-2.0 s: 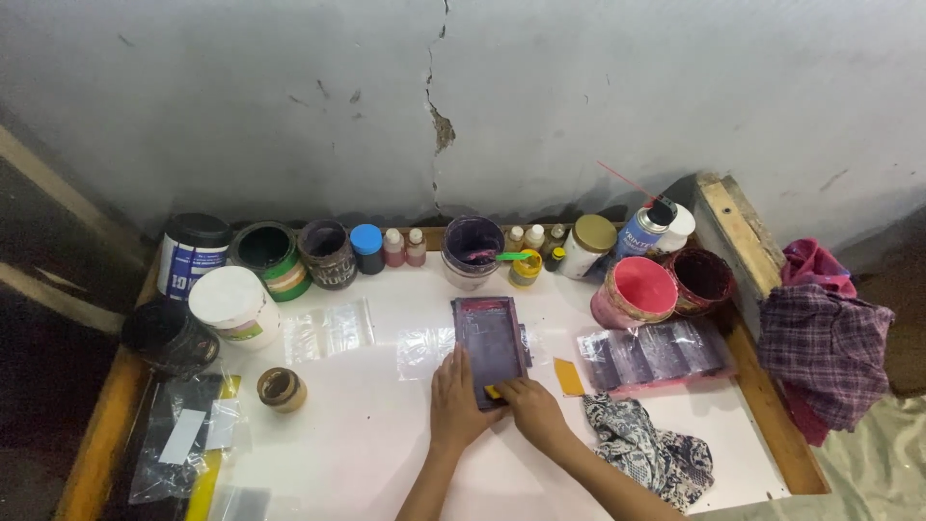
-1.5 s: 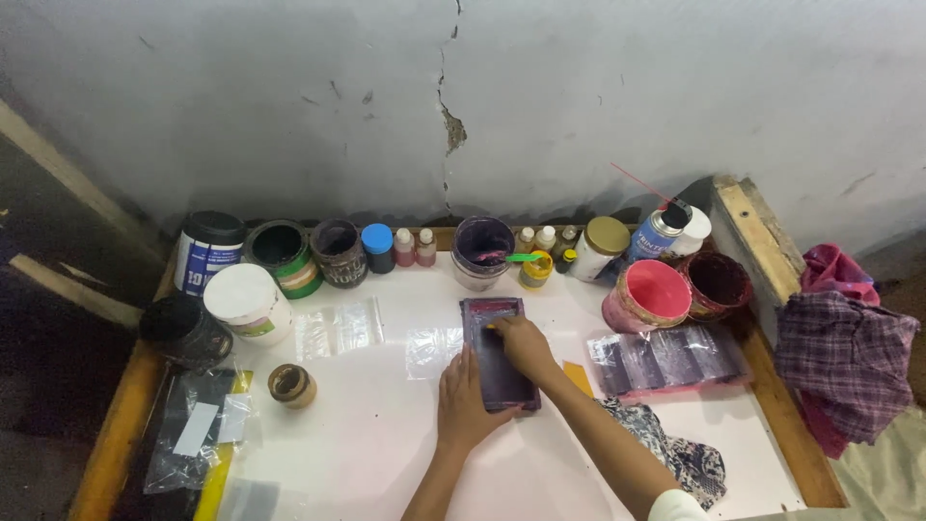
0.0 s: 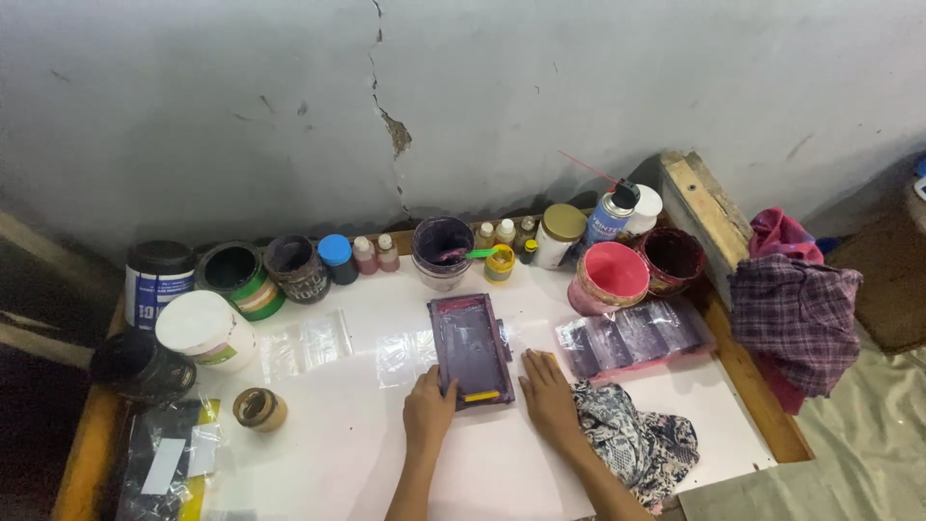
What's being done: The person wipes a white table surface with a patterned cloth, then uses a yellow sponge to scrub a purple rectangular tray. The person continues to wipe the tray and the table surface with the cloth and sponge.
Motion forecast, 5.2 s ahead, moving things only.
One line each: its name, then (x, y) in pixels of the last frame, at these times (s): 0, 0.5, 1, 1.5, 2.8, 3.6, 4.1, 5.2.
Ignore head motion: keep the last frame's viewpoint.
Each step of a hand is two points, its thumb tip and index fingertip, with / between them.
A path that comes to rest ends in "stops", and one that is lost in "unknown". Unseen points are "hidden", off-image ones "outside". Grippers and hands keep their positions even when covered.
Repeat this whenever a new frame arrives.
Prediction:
purple rectangular tray (screen frame): (470, 350) (471, 348) (472, 346) (432, 349) (450, 355) stops
black and white patterned cloth: (637, 440) (637, 440) (637, 440) (637, 440) (637, 440) (609, 441) (615, 442) (618, 441)
left hand: (454, 380)/(438, 365) (448, 378)/(438, 361) (444, 378)/(438, 362) (408, 386)/(398, 368) (417, 399)/(402, 382) (487, 444)/(489, 444) (507, 415)/(512, 410) (519, 415)/(516, 405)
right hand: (520, 377)/(523, 354) (520, 378)/(523, 354) (520, 378)/(524, 353) (525, 376)/(534, 349) (550, 390)/(559, 367) (517, 428)/(502, 407) (524, 436)/(516, 420) (531, 437)/(519, 430)

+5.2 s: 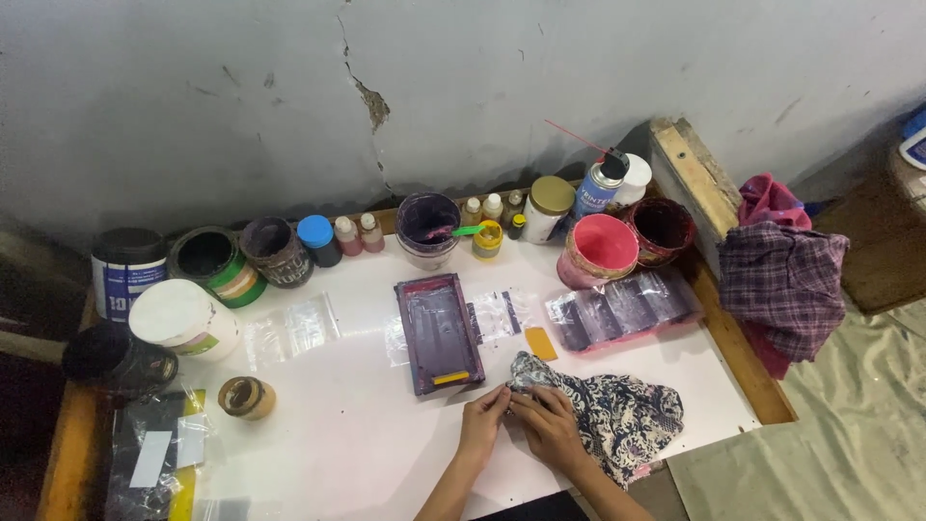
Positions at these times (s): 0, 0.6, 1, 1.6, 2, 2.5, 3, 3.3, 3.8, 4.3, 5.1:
left hand: (510, 392)/(506, 381) (515, 393)/(523, 384) (520, 396)/(529, 394) (524, 397)/(523, 382) (509, 389)/(513, 404) (516, 397)/(520, 390) (533, 402)/(530, 400) (525, 396)/(523, 409) (511, 385)/(520, 398) (519, 394)/(526, 398) (468, 405)/(407, 349)
right hand: (522, 413)/(510, 406) (537, 396)/(535, 379) (552, 351)/(522, 364) (554, 354)/(519, 369) (569, 356)/(532, 365) (566, 354)/(526, 365) (565, 353)/(521, 369) (572, 358)/(527, 363) (579, 355)/(536, 362) (571, 363)/(523, 377) (449, 398)/(442, 371)

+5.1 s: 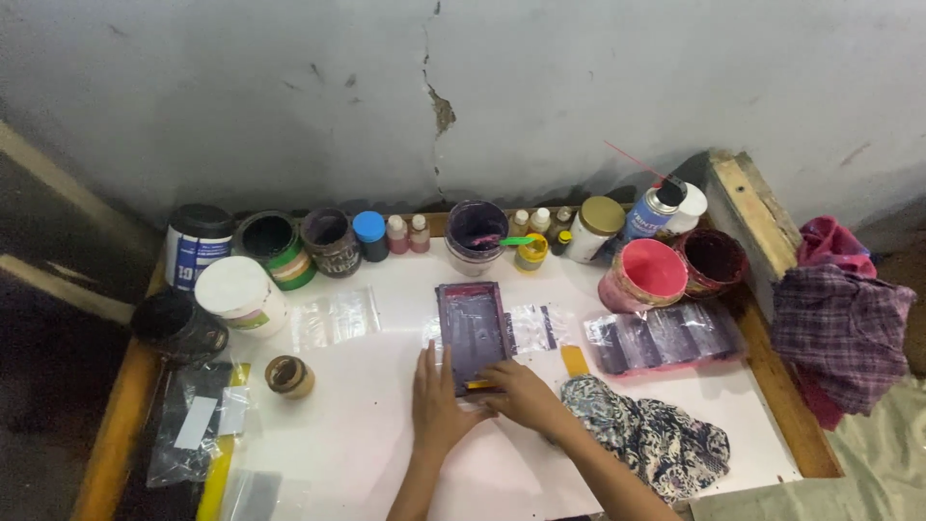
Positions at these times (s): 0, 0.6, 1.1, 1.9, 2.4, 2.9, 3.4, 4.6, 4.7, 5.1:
yellow sponge squeegee: (482, 384) (478, 378) (477, 323) (470, 371) (464, 308) (465, 355) (473, 312) (477, 373) (479, 367) (468, 323)
left hand: (500, 411)/(447, 346) (493, 391)/(442, 343) stops
right hand: (482, 401)/(478, 374) (485, 382)/(485, 389) (481, 326)/(477, 322) (485, 381)/(485, 382) (468, 309)/(464, 307) (478, 367)/(464, 352) (483, 315)/(473, 310) (480, 376)/(488, 380) (478, 370)/(487, 376) (473, 324)/(469, 326)

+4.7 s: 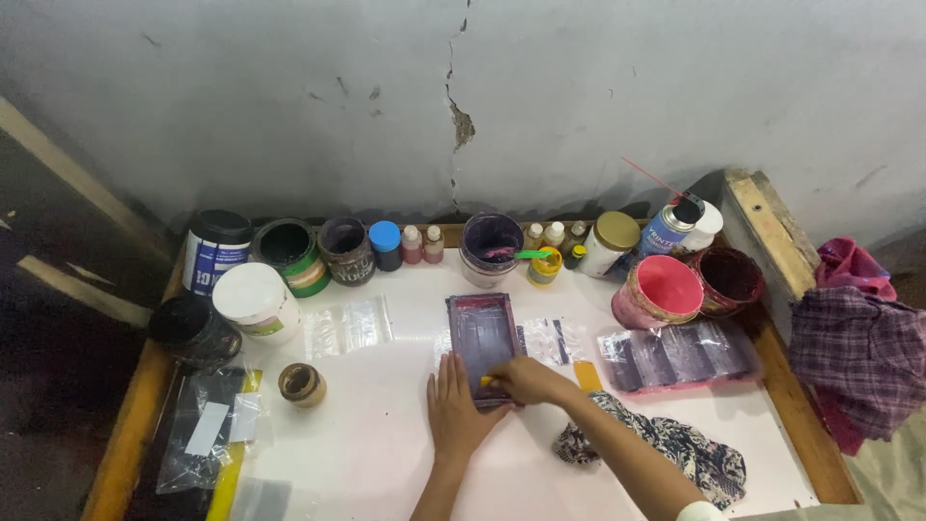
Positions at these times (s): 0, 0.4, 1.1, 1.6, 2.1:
yellow sponge squeegee: (491, 381) (480, 335) (481, 368) (479, 365) (479, 327)
left hand: (514, 407)/(454, 355) (512, 405)/(454, 355) (495, 407)/(459, 328) (444, 387)/(457, 320) (448, 363)/(459, 318)
right hand: (490, 383)/(498, 390) (485, 337)/(482, 338) (494, 379)/(482, 368) (490, 370)/(482, 366) (485, 331)/(480, 329)

